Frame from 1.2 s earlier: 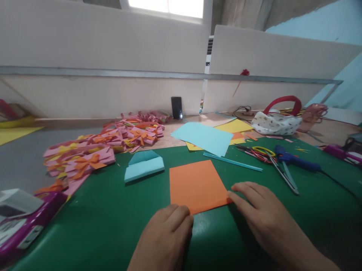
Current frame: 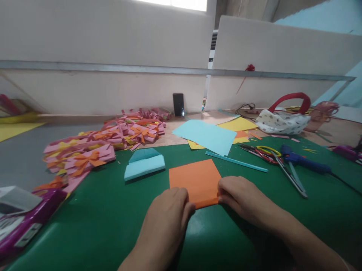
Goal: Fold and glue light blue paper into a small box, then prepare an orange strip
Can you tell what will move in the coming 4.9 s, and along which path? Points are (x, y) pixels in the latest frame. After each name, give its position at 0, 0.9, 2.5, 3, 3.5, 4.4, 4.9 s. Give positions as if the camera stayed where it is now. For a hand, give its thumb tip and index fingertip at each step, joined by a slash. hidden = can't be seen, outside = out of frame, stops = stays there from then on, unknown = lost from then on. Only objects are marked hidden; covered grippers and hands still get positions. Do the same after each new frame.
orange paper sheet: (195, 184) (194, 185) hidden hidden hidden (190, 193) (190, 192)
silver utility knife: (291, 177) (291, 177) (295, 171) (305, 176) (255, 200) (258, 210) (257, 210)
right hand: (222, 194)/(225, 200) (209, 208)/(214, 217) (293, 186)/(283, 178) (314, 183)/(306, 181) (264, 200)/(247, 192) (259, 204)/(243, 194) (258, 205)/(243, 196)

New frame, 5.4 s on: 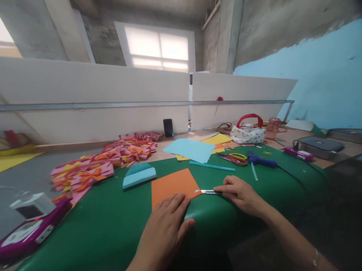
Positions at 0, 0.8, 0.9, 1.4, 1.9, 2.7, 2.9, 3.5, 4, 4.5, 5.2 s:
silver utility knife: (217, 193) (216, 195) (216, 195) (213, 196) (206, 198) (209, 199) (204, 201) (200, 202) (192, 205) (184, 207) (178, 210)
left hand: (191, 220)/(190, 200) (192, 222)/(190, 200) (192, 221)/(191, 200) (195, 224)/(192, 199) (195, 223)/(192, 199) (192, 229)/(187, 204) (192, 229)/(187, 204) (177, 230)/(172, 209) (174, 233)/(169, 208) (165, 232)/(163, 212) (148, 210)/(164, 205)
right hand: (222, 193)/(213, 191) (224, 194)/(216, 198) (224, 194)/(216, 198) (221, 195)/(211, 199) (214, 197)/(205, 201) (218, 199)/(207, 203) (211, 201)/(205, 205) (208, 203)/(203, 207) (198, 208)/(190, 208) (188, 211)/(188, 212) (182, 215)/(176, 215)

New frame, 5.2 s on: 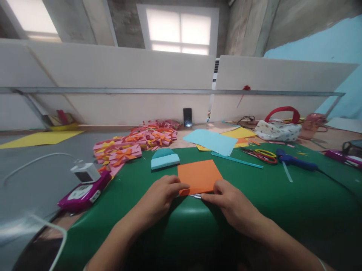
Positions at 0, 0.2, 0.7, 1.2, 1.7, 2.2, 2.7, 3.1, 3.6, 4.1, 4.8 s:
orange paper sheet: (199, 177) (200, 177) (198, 176) (199, 176) (203, 173) (203, 173) (203, 173) (201, 155) stops
silver utility knife: (203, 196) (203, 196) (201, 197) (199, 205) (249, 184) (249, 184) (249, 184) (252, 162) (267, 157) stops
narrow orange paper strip: hidden hidden hidden hidden (206, 187) (206, 154) (202, 192) (215, 170) (221, 196) (221, 199) (212, 184)
blue hot glue gun: (291, 159) (291, 159) (291, 159) (291, 159) (291, 159) (288, 155) (256, 139) (269, 156) (269, 178) (244, 174) (246, 177)
left hand: (178, 191)/(191, 189) (184, 191)/(196, 192) (189, 193)/(195, 195) (180, 189)/(194, 193) (189, 188)/(192, 190) (191, 155)/(195, 160) (200, 187)/(207, 186) (207, 158)/(208, 153) (210, 175)/(215, 168) (217, 189)/(221, 195) (210, 188)/(212, 185)
right hand: (209, 201)/(202, 200) (210, 202)/(202, 200) (210, 201)/(198, 200) (215, 200)/(202, 199) (282, 175)/(270, 168) (291, 158)/(293, 156) (247, 150)/(242, 152) (261, 163)/(257, 164) (264, 188)/(262, 185) (243, 186)/(237, 181) (245, 189)/(237, 185)

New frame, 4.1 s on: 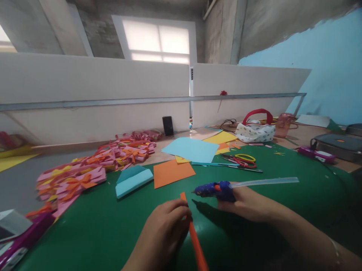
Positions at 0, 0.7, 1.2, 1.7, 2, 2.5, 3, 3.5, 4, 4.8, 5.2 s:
narrow orange paper strip: (193, 232) (185, 210) (184, 209) (185, 207) (185, 205) (185, 206) (184, 210) (183, 216) stops
blue hot glue gun: (219, 191) (221, 195) (215, 195) (211, 196) (209, 187) (207, 180) (206, 191) (207, 191) (204, 205) (200, 231) (203, 195)
left hand: (188, 218)/(194, 224) (182, 217)/(184, 212) (180, 215)/(184, 212) (178, 215)/(184, 210) (180, 215)/(188, 223) (180, 216)/(189, 223) (177, 214)/(184, 214) (174, 236)/(179, 219) (173, 245)/(184, 237) (170, 252)/(186, 244) (170, 250)/(186, 240)
right hand: (218, 209)/(213, 202) (220, 212)/(213, 207) (215, 213)/(212, 208) (213, 214)/(206, 206) (212, 205)/(203, 197) (210, 195)/(198, 187) (212, 210)/(199, 204) (213, 210)/(204, 203) (214, 226)/(207, 216) (216, 262)/(207, 245) (213, 212)/(205, 206)

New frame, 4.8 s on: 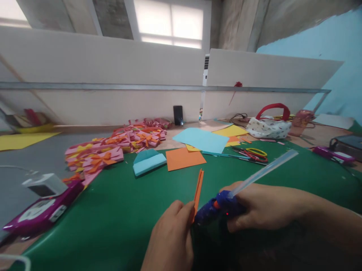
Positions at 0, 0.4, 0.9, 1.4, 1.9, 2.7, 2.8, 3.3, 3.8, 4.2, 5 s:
narrow orange paper strip: (197, 196) (197, 197) (197, 197) (197, 197) (197, 197) (202, 198) (204, 198) (205, 194) (205, 195) (206, 195) (196, 175)
blue hot glue gun: (221, 205) (221, 177) (219, 198) (221, 175) (219, 179) (251, 145) (264, 143) (274, 156) stops
left hand: (187, 222)/(200, 218) (186, 220)/(199, 215) (186, 221)/(201, 211) (186, 220)/(200, 215) (186, 219)/(200, 215) (184, 215)/(197, 208) (180, 208)/(193, 202) (182, 206)/(193, 205) (181, 208)/(194, 208) (188, 208)/(194, 217) (199, 177)/(194, 181)
right hand: (233, 232)/(223, 220) (228, 194)/(219, 189) (230, 223)/(221, 215) (227, 193)/(221, 186) (228, 198)/(221, 191) (246, 156)/(244, 152) (258, 151)/(260, 154) (229, 178)/(221, 177) (222, 186)/(222, 189) (219, 192)/(221, 193) (199, 175)/(200, 177)

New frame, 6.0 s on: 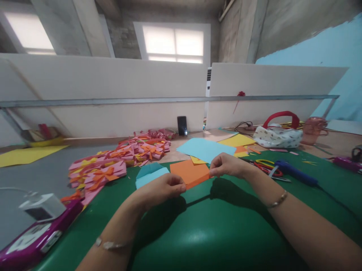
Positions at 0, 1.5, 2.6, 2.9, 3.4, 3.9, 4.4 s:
narrow orange paper strip: (197, 181) (179, 147) (197, 165) (197, 163) (180, 184) (193, 192) (196, 187)
blue hot glue gun: (290, 169) (290, 169) (290, 169) (290, 169) (290, 169) (288, 168) (281, 171)
left hand: (189, 189)/(181, 195) (174, 160)/(176, 166) (165, 181)/(162, 170) (189, 175)/(185, 165) (199, 163)/(198, 162) (205, 183)/(202, 177) (206, 180)/(206, 180)
right hand: (209, 176)/(214, 178) (208, 155)/(205, 154) (203, 168)/(206, 173) (201, 169)/(204, 174) (293, 169)/(289, 164) (299, 174)/(292, 166) (268, 177)/(267, 174)

